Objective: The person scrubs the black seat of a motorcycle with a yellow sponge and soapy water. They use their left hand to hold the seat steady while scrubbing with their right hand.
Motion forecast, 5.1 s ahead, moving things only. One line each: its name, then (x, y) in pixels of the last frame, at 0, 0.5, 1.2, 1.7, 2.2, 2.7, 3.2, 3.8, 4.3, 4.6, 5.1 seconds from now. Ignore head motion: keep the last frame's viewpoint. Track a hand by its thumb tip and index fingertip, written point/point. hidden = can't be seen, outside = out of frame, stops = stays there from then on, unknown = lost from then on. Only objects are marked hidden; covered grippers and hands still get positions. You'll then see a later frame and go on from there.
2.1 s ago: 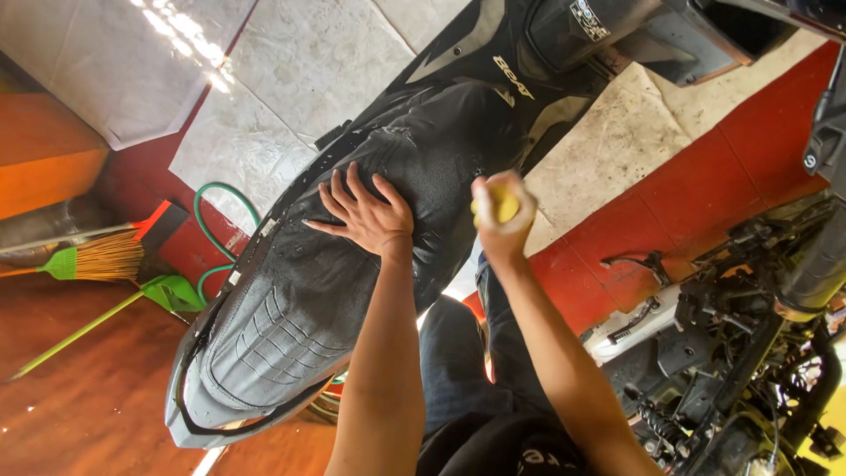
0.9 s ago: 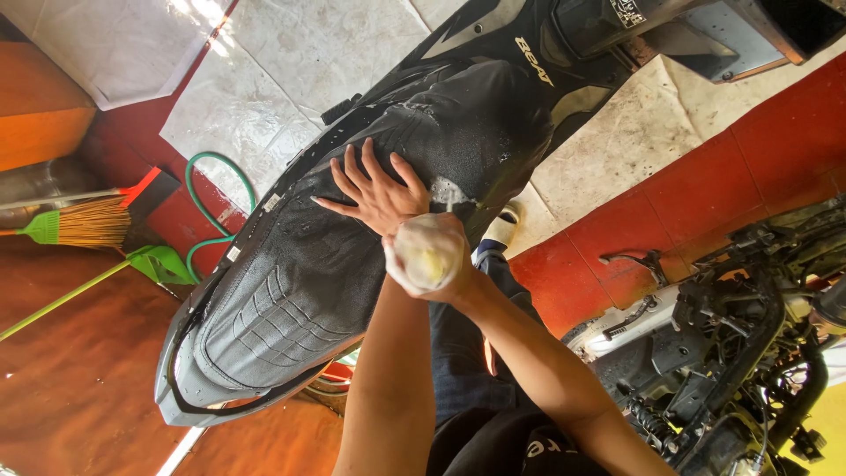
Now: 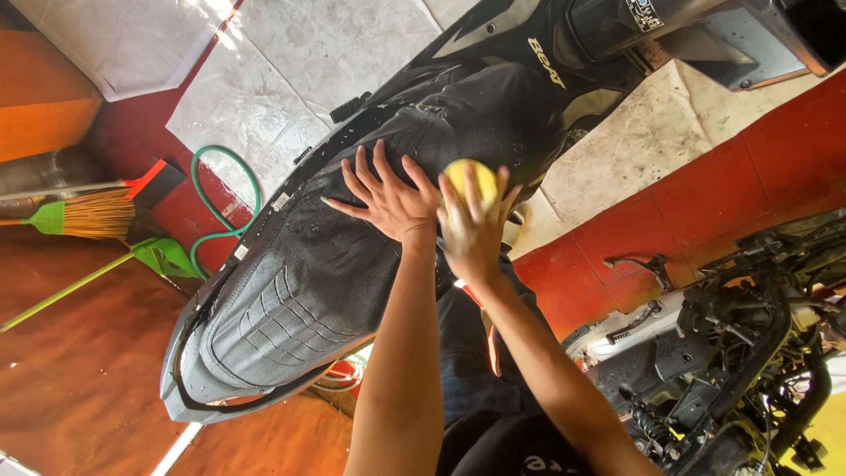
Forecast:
yellow sponge: (469, 185) (468, 97) (575, 129) (493, 139) (500, 108) (448, 155) (448, 158) (447, 165) (453, 169) (465, 169) (330, 244)
left hand: (407, 160)/(379, 143) (406, 158)/(378, 143) (407, 158)/(379, 141) (409, 160)/(384, 143) (412, 156)/(384, 139) (408, 156)/(381, 139) (426, 166)/(403, 131) (270, 274)/(234, 271) (272, 278)/(235, 274) stops
right hand: (441, 203)/(439, 175) (451, 136)/(440, 100) (571, 124)/(586, 103) (474, 173)/(460, 145) (489, 111)/(484, 98) (440, 176)/(426, 146) (444, 170)/(434, 149) (435, 179)/(429, 152) (437, 187)/(441, 151) (453, 177)/(447, 154) (343, 252)/(318, 245)

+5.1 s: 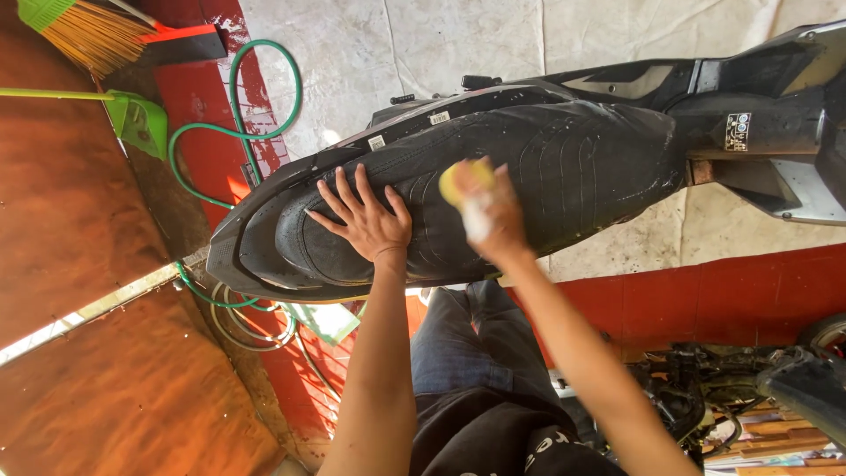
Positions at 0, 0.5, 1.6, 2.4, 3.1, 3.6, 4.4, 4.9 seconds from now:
yellow sponge: (467, 184) (516, 147) (635, 271) (636, 183) (548, 196) (496, 139) (520, 107) (626, 184)
right hand: (469, 198)/(460, 179) (483, 140)/(506, 150) (584, 229)/(615, 264) (644, 153)/(646, 160) (531, 201)/(542, 184) (469, 163)/(477, 135) (515, 128)/(504, 110) (602, 186)/(634, 165)

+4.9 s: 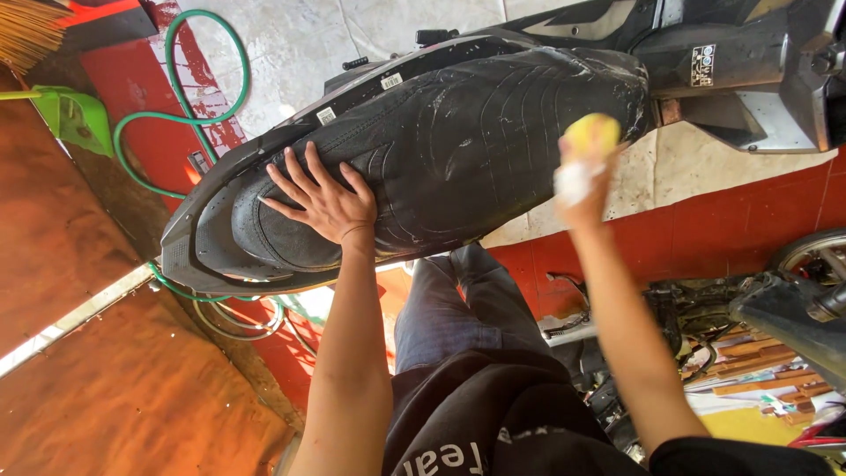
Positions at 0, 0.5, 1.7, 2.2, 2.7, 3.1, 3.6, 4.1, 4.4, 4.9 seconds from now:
yellow sponge: (591, 140) (559, 139) (509, 234) (451, 158) (452, 162) (452, 162) (452, 162) (452, 162) (452, 162) (444, 159)
left hand: (343, 166)/(308, 144) (342, 165)/(309, 142) (340, 172)/(303, 149) (340, 170)/(305, 147) (336, 170)/(301, 151) (333, 173)/(298, 154) (330, 174)/(298, 154) (335, 175)/(301, 155) (338, 174)/(303, 157) (467, 161)/(425, 145)
right hand: (565, 145)/(596, 120) (540, 165)/(588, 150) (506, 226)/(537, 209) (423, 199)/(430, 147) (536, 176)/(529, 114) (528, 201)/(557, 186) (608, 102)/(619, 77) (603, 107)/(606, 83) (602, 108)/(609, 86) (596, 112)/(603, 87)

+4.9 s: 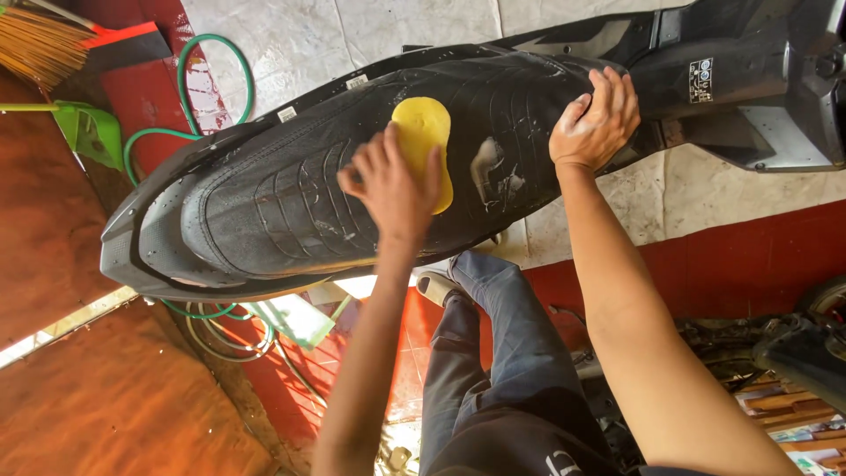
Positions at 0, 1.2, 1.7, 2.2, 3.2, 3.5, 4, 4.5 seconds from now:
yellow sponge: (423, 152) (276, 158) (426, 170) (295, 163) (295, 215) (449, 146) (379, 192) (369, 132)
left hand: (438, 147)/(394, 129) (294, 182)/(259, 143) (415, 209)/(404, 163) (285, 170)/(261, 140) (266, 211)/(241, 187) (455, 164)/(428, 126) (365, 206)/(327, 165) (370, 170)/(325, 128)

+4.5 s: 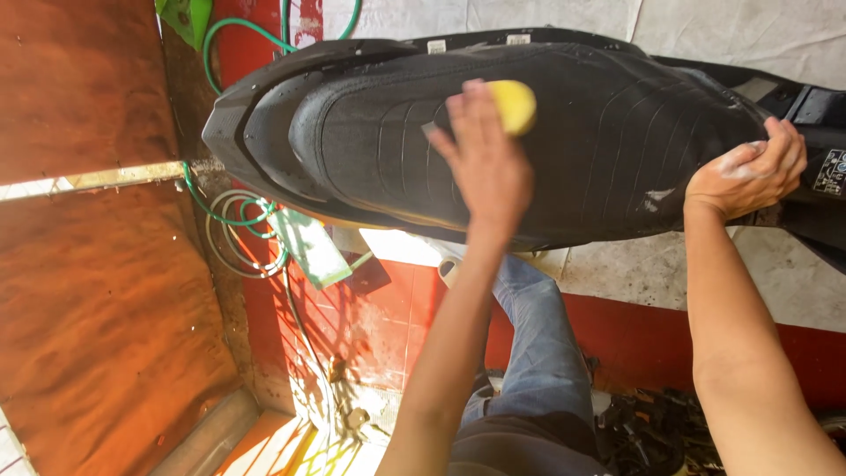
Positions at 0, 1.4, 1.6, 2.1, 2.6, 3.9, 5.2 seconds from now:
yellow sponge: (506, 110) (569, 158) (410, 141) (478, 138) (673, 218) (324, 161) (488, 162)
left hand: (502, 148)/(483, 88) (542, 179)/(566, 130) (404, 177)/(387, 118) (463, 170)/(461, 112) (633, 221)/(694, 193) (302, 143)/(283, 127) (479, 189)/(505, 143)
right hand: (759, 146)/(767, 122) (759, 147)/(762, 126) (755, 149)/(764, 125) (751, 150)/(764, 126) (751, 155)/(768, 132) (755, 154)/(768, 130) (737, 163)/(748, 139)

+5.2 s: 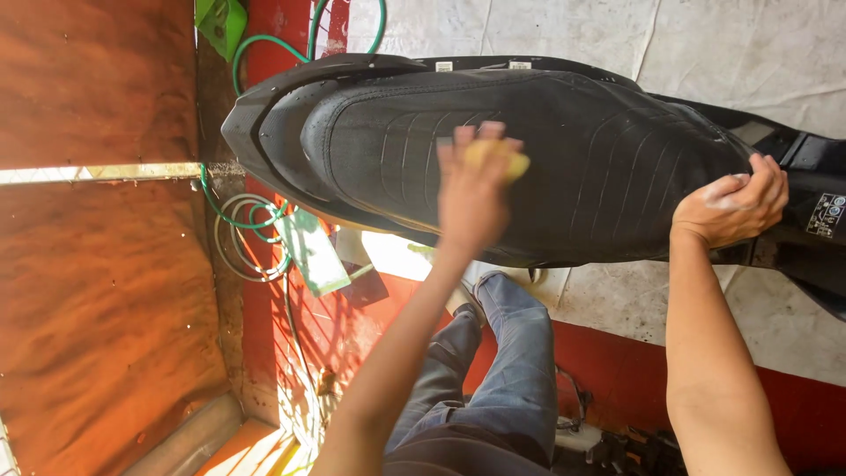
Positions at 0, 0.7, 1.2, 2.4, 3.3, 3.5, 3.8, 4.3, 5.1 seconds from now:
yellow sponge: (498, 161) (598, 201) (598, 201) (580, 205) (632, 197) (660, 146) (558, 104) (706, 172) (718, 176)
left hand: (489, 189)/(517, 146) (472, 112)/(463, 74) (471, 118)/(462, 83) (476, 126)/(468, 85) (471, 124)/(463, 83) (472, 127)/(464, 87) (472, 126)/(466, 84) (475, 124)/(468, 84) (475, 120)/(469, 77)
right hand: (740, 180)/(752, 158) (740, 179)/(755, 157) (753, 189)/(770, 162) (570, 221)/(565, 192) (627, 206)/(636, 170) (662, 142)/(682, 118) (547, 108)/(549, 84) (711, 168)/(730, 148) (714, 178)/(752, 150)

